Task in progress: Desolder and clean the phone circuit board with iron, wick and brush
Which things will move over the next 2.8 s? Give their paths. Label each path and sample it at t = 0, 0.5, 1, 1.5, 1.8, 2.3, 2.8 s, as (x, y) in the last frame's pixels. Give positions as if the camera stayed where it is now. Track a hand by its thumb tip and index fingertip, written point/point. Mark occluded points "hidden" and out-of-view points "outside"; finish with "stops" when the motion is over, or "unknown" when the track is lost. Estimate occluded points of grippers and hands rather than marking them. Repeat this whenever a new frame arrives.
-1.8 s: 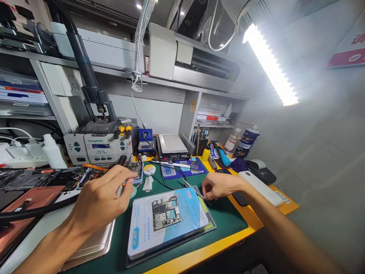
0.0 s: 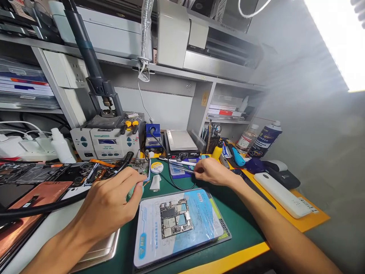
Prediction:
small white wipe: (155, 183) (155, 183) (155, 185) (158, 167) (157, 167) (159, 168) (160, 172)
left hand: (139, 181)/(145, 182) (140, 179)/(144, 179) (155, 182)/(154, 175) (159, 169)/(153, 165) (157, 167)/(151, 162) (160, 172)/(156, 166) (157, 173)/(153, 168)

